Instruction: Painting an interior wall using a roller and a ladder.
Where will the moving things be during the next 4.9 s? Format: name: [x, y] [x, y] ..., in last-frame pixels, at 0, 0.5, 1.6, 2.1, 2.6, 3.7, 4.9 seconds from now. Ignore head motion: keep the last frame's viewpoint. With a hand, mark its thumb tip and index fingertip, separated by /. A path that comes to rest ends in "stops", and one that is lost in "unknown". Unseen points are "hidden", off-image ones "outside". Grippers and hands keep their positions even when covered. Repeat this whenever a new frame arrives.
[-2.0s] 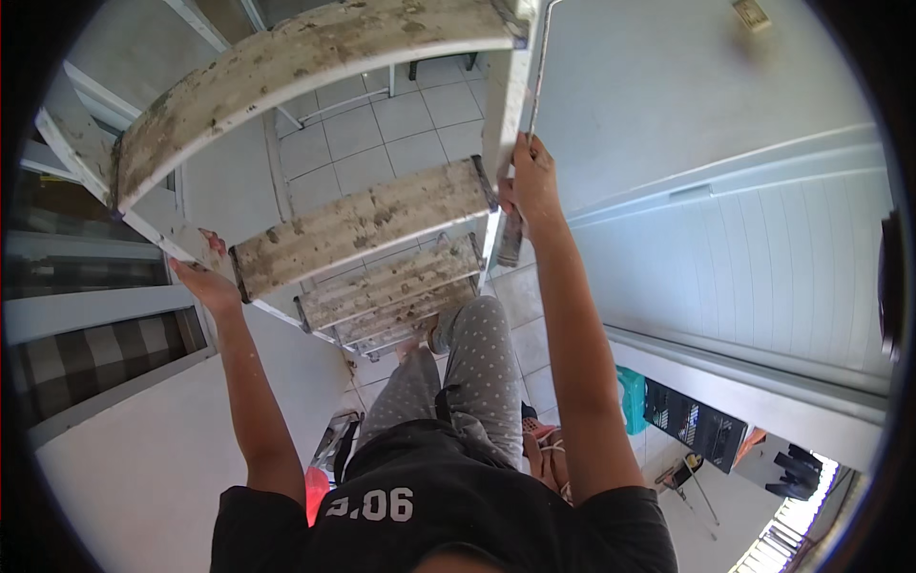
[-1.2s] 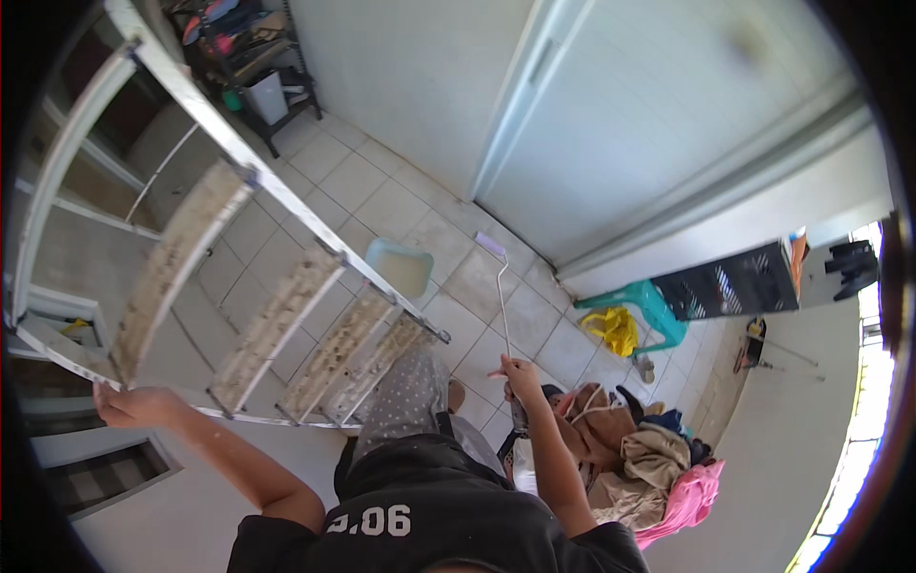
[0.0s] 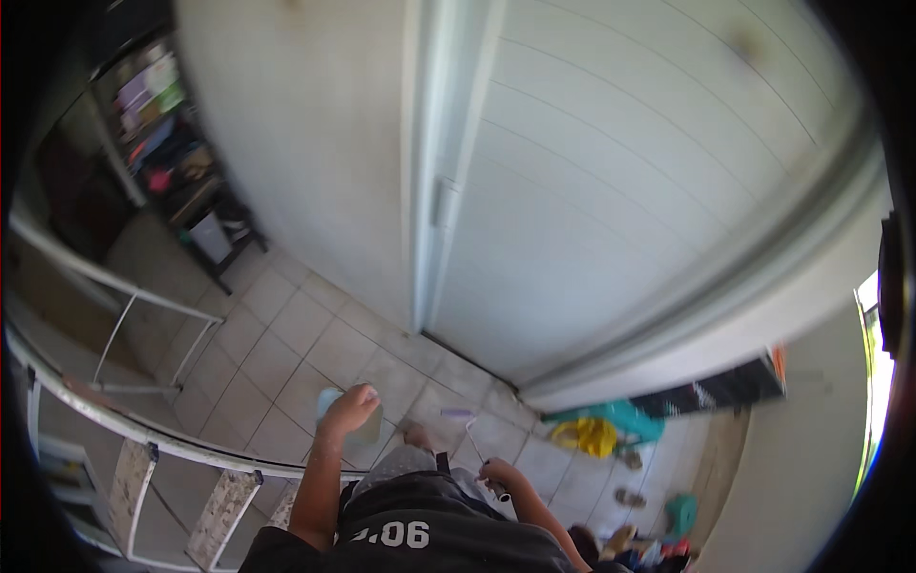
long-handled paint roller: [471, 441] [411, 368] [363, 390] [359, 391] [349, 402] [348, 413] [354, 414]
left hand: [377, 402]/[371, 399] [311, 428]/[308, 431] [416, 431]/[416, 435] [418, 440]/[419, 443] [431, 440]/[433, 442] [426, 446]/[426, 448] [433, 483]/[433, 484]
right hand: [477, 474]/[477, 473] [449, 392]/[449, 387] [380, 376]/[376, 377] [380, 373]/[375, 373] [361, 381]/[361, 384] [365, 390]/[364, 395] [370, 396]/[370, 395]

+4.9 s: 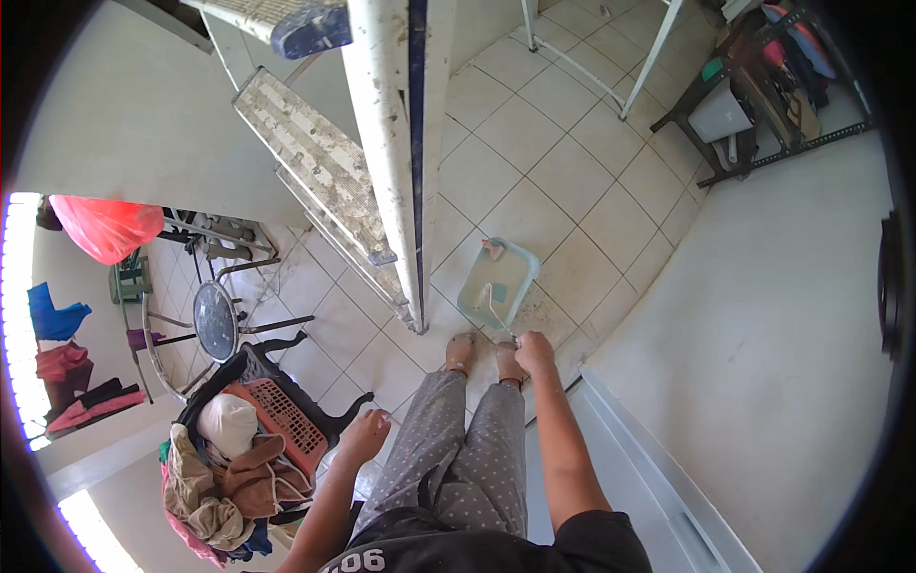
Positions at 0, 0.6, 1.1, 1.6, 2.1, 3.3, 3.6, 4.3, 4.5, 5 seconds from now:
long-handled paint roller: [499, 318] [495, 324] [491, 310] [510, 305] [490, 310] [487, 293] [491, 287] [528, 351] [537, 358] [498, 376]
left hand: [388, 423]/[387, 416] [400, 444]/[399, 438] [409, 474]/[407, 467] [425, 472]/[422, 465] [424, 477]/[421, 469] [418, 457]/[417, 451] [404, 447]/[404, 442] [422, 441]/[421, 434] [418, 450]/[419, 444] [420, 460]/[421, 455]
right hand: [519, 347]/[520, 345] [529, 359]/[527, 353] [517, 338]/[516, 331] [531, 333]/[529, 321] [528, 344]/[526, 331] [504, 320]/[502, 315] [515, 315]/[512, 313] [573, 404]/[584, 383] [571, 396]/[577, 384] [582, 395]/[569, 384]

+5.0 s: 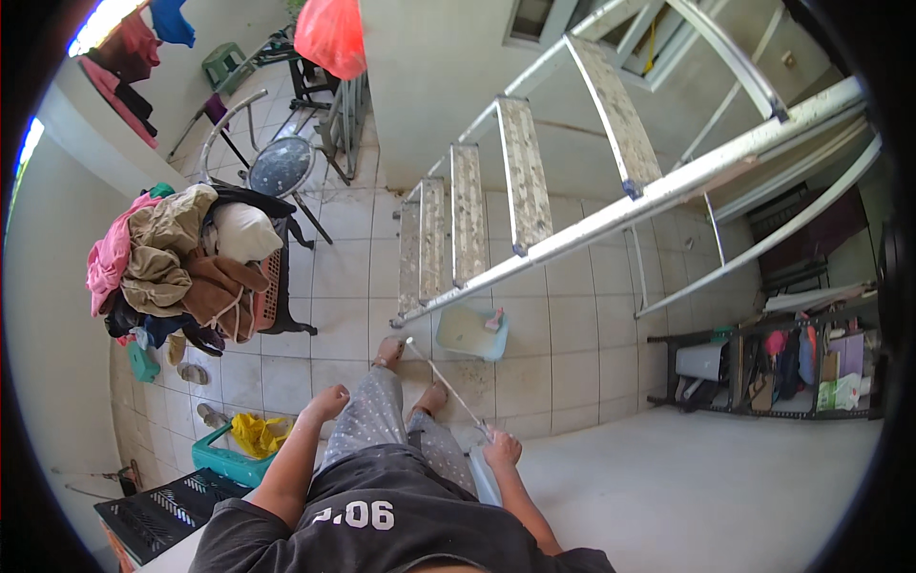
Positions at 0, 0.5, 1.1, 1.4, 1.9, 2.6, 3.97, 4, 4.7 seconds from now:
long-handled paint roller: [449, 387] [397, 256] [488, 76] [550, 51] [624, 2] outside hidden hidden outside
left hand: [347, 395]/[346, 394] [336, 355]/[338, 353] [333, 256]/[338, 255] [353, 234]/[361, 234] [492, 85]/[498, 89] [639, 45]/[640, 16] outside outside outside
right hand: [493, 441]/[489, 428] [445, 363]/[455, 344] [459, 173]/[460, 195] [505, 141]/[500, 166] [570, 88]/[568, 109] outside unknown

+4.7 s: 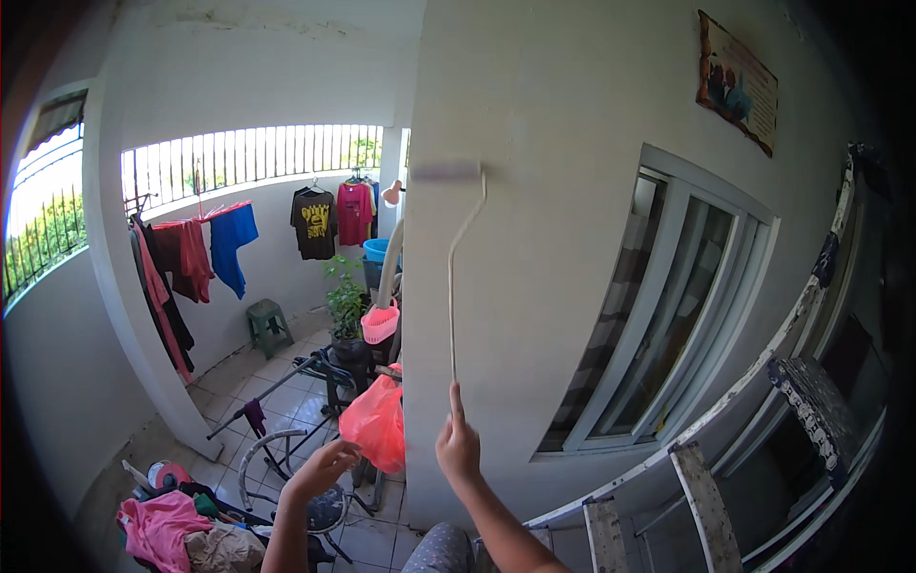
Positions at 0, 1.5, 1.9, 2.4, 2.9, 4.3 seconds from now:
long-handled paint roller: [451, 301] [514, 259] [519, 228] [519, 299] [562, 215] [541, 45]
left hand: [353, 460]/[359, 451] [433, 477]/[439, 472] [453, 468]/[458, 462] [493, 463]/[496, 456] [580, 391]/[584, 379] [621, 370]/[624, 368]
right hand: [451, 420]/[461, 388] [500, 387]/[517, 354] [514, 347]/[530, 308] [517, 428]/[530, 396] [563, 351]/[576, 316] [574, 150]/[573, 106]

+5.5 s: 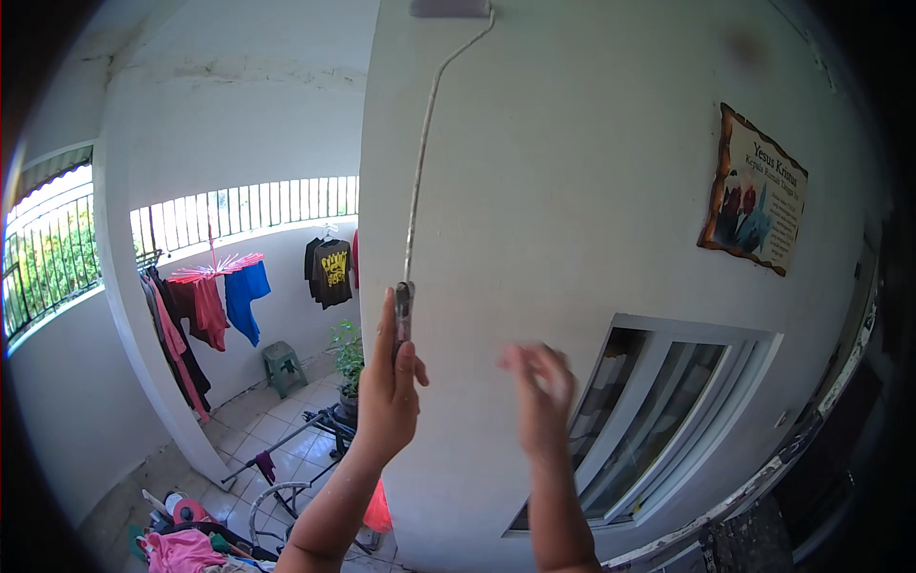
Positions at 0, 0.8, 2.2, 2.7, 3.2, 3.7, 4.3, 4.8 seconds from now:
long-handled paint roller: [419, 172] [400, 171] [372, 23] [354, 156] [357, 188] [348, 186] [348, 375] [343, 220]
left hand: [408, 344]/[388, 299] [392, 323]/[371, 286] [322, 134]/[315, 208] [310, 336]/[313, 387] [339, 349]/[346, 389] [317, 352]/[324, 389] [346, 515]/[354, 536] [326, 382]/[336, 411]
right hand: [516, 352]/[509, 355] [781, 438]/[802, 420] [766, 465]/[792, 465] [754, 331]/[775, 321] [670, 290]/[669, 262] [663, 329]/[667, 328] [665, 406]/[665, 387] [673, 428]/[673, 410]

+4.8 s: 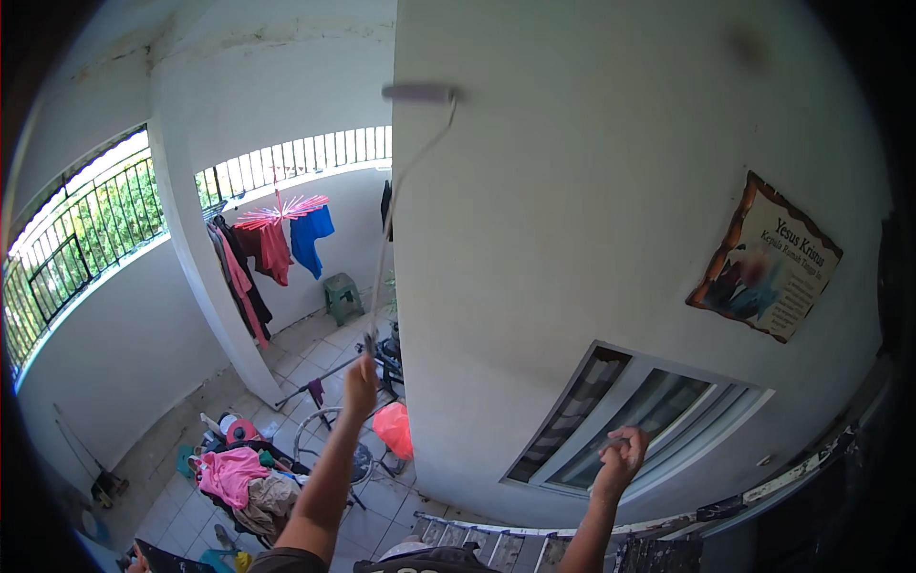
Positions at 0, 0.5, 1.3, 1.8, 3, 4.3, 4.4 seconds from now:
long-handled paint roller: [386, 229] [403, 409] [404, 400] [418, 312] [540, 12] [508, 51] [505, 28]
left hand: [368, 356]/[374, 374] [378, 490]/[382, 507] [369, 479]/[368, 493] [366, 420]/[364, 434] [529, 94]/[539, 138] [506, 126]/[493, 149] [505, 106]/[490, 130]
right hand: [611, 448]/[616, 434] [604, 472]/[607, 463] [597, 472]/[599, 463] [593, 463]/[595, 453] [557, 283]/[568, 260] [508, 173]/[489, 193] [503, 153]/[489, 176]

